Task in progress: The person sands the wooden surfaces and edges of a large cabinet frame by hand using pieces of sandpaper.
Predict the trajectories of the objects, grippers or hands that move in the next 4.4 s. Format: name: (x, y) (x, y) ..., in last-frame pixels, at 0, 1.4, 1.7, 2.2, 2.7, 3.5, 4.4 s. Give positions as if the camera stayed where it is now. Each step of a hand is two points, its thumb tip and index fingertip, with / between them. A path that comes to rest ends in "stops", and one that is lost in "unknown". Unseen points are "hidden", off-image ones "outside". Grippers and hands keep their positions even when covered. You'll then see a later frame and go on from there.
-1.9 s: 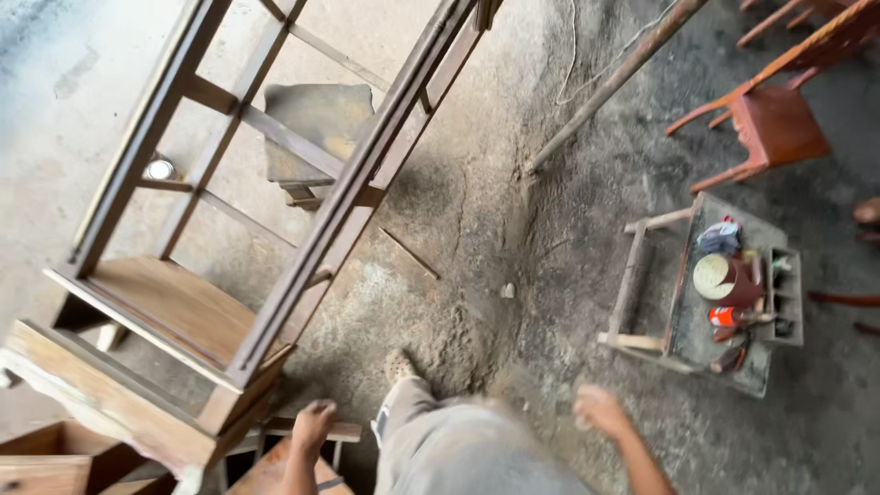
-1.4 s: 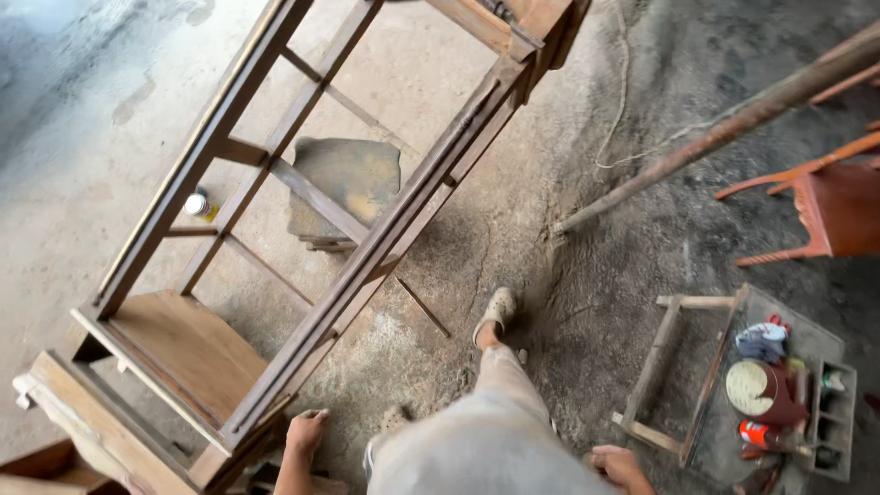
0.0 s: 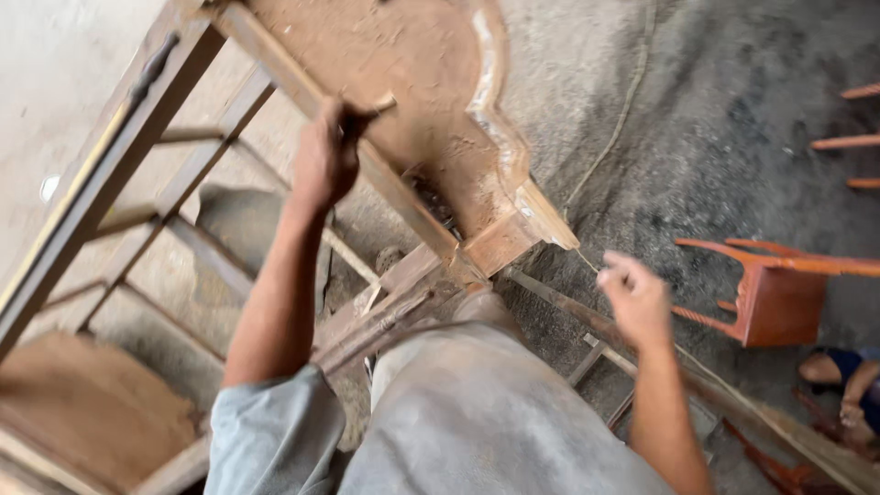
folded piece of sandpaper: (369, 111) (451, 305) (467, 269) (368, 211) (444, 141) (445, 152) (445, 152)
dark-handled scraper tool: (433, 205) (433, 205) (433, 205) (459, 171) (528, 137) (230, 149) (354, 193)
left hand: (360, 128)/(363, 123) (446, 347)/(449, 343) (472, 320)/(466, 283) (374, 231)/(383, 226) (499, 187)/(487, 150) (254, 127)/(232, 123) (351, 158)/(352, 155)
right hand: (602, 276)/(605, 256) (450, 320)/(452, 312) (478, 273)/(477, 260) (481, 155)/(462, 148) (535, 158)/(531, 125) (421, 12)/outside (422, 5)/outside

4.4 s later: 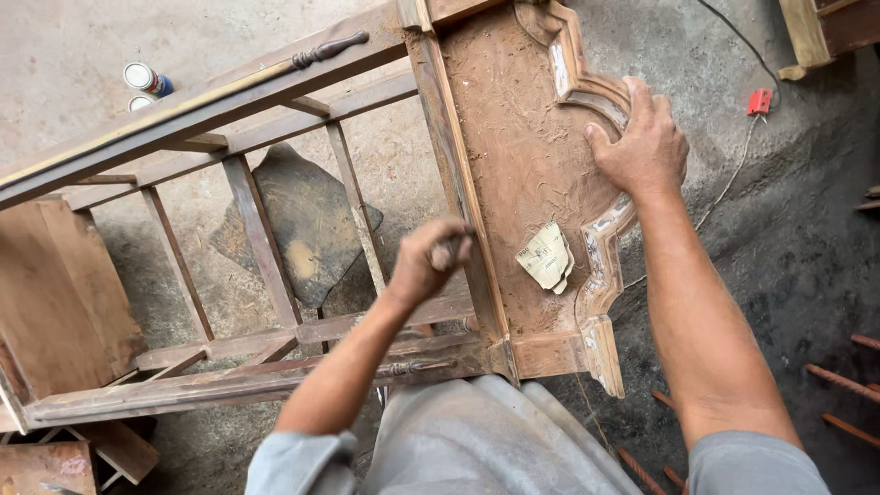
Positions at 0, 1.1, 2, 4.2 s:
dark-handled scraper tool: (445, 254) (424, 152) (409, 194) (436, 238)
left hand: (462, 224)/(466, 223) (443, 132)/(437, 123) (438, 180)/(434, 190) (460, 229)/(453, 224)
right hand: (593, 130)/(634, 76) (594, 124)/(635, 76) (597, 126)/(642, 89) (606, 134)/(624, 124)

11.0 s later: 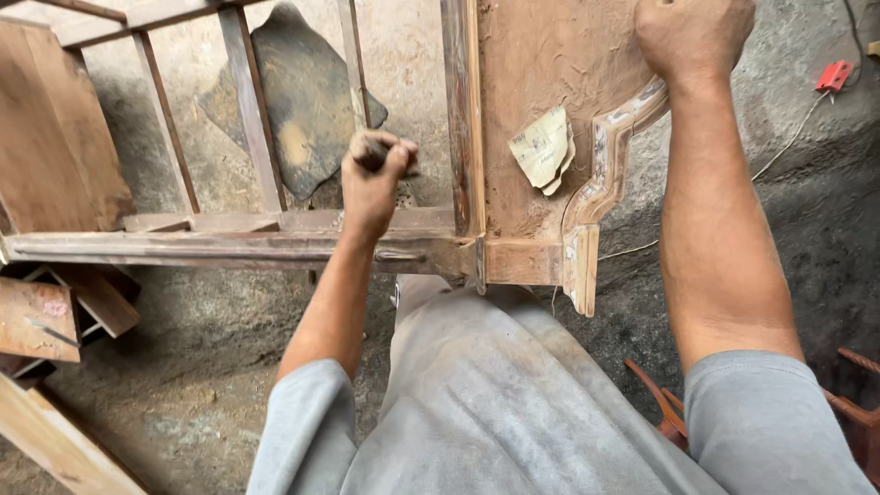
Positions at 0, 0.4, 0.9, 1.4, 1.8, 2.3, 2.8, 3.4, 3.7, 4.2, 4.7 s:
dark-handled scraper tool: (377, 157) outside outside outside outside outside (432, 216) (532, 202) (575, 196) (439, 217) (455, 192)
left hand: (407, 146)/(403, 144) outside outside outside outside outside (455, 196)/(452, 184) (582, 201)/(526, 134) (578, 263)/(527, 189) (356, 228)/(322, 230) (356, 223)/(323, 224)

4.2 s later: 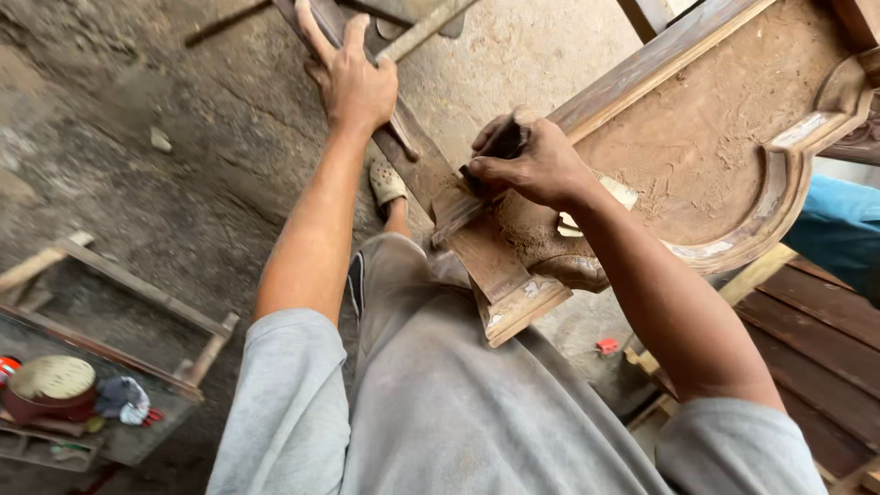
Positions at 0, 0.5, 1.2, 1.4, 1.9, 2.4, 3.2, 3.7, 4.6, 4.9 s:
dark-handled scraper tool: (500, 147) (523, 149) (584, 65) (506, 145) (485, 160) (508, 153) (511, 154) (460, 186) (549, 105) (525, 119)
left hand: (384, 60)/(357, 12) (383, 57)/(358, 11) (385, 63)/(367, 18) (385, 64)/(366, 19) (380, 72)/(362, 30) (387, 63)/(365, 19) (385, 69)/(362, 20) (384, 62)/(361, 24) (388, 63)/(362, 17) (387, 54)/(356, 8)
right hand: (475, 167)/(484, 156) (514, 142)/(524, 145) (542, 98)/(549, 95) (498, 140)/(501, 141) (489, 165)/(487, 151) (508, 156)/(513, 147) (512, 143)/(516, 140) (473, 169)/(477, 171) (501, 133)/(513, 147) (494, 143)/(507, 145)

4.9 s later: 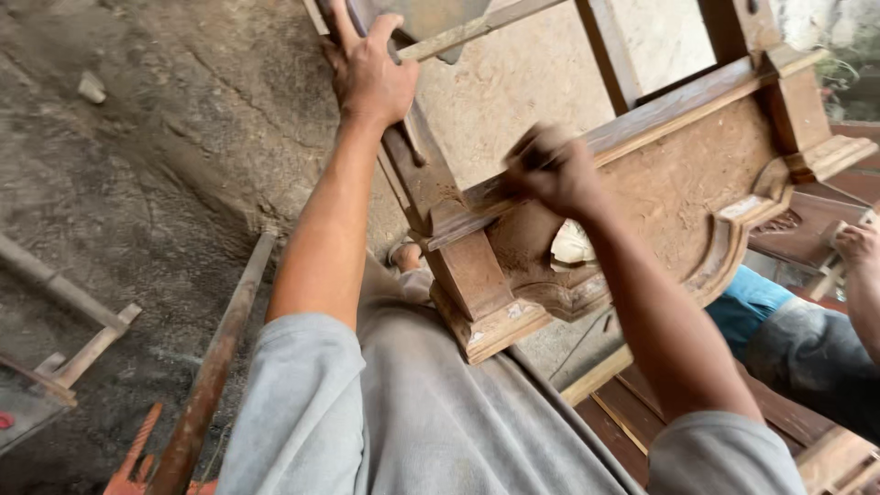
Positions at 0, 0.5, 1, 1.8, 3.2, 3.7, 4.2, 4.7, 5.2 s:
dark-handled scraper tool: (536, 151) (521, 176) (487, 184) (549, 155) (603, 139) (628, 123) (694, 95) (693, 85) (686, 101)
left hand: (405, 61)/(386, 10) (412, 67)/(400, 20) (410, 69)/(382, 14) (413, 61)/(389, 17) (406, 71)/(393, 24) (409, 60)/(398, 11) (408, 73)/(398, 32) stops
right hand: (503, 167)/(514, 171) (502, 171)/(507, 180) (485, 187)/(486, 189) (504, 175)/(516, 183) (547, 160)/(549, 158) (522, 173)/(531, 174) (622, 122)/(629, 118) (604, 139)/(615, 126) (601, 148)/(612, 131)

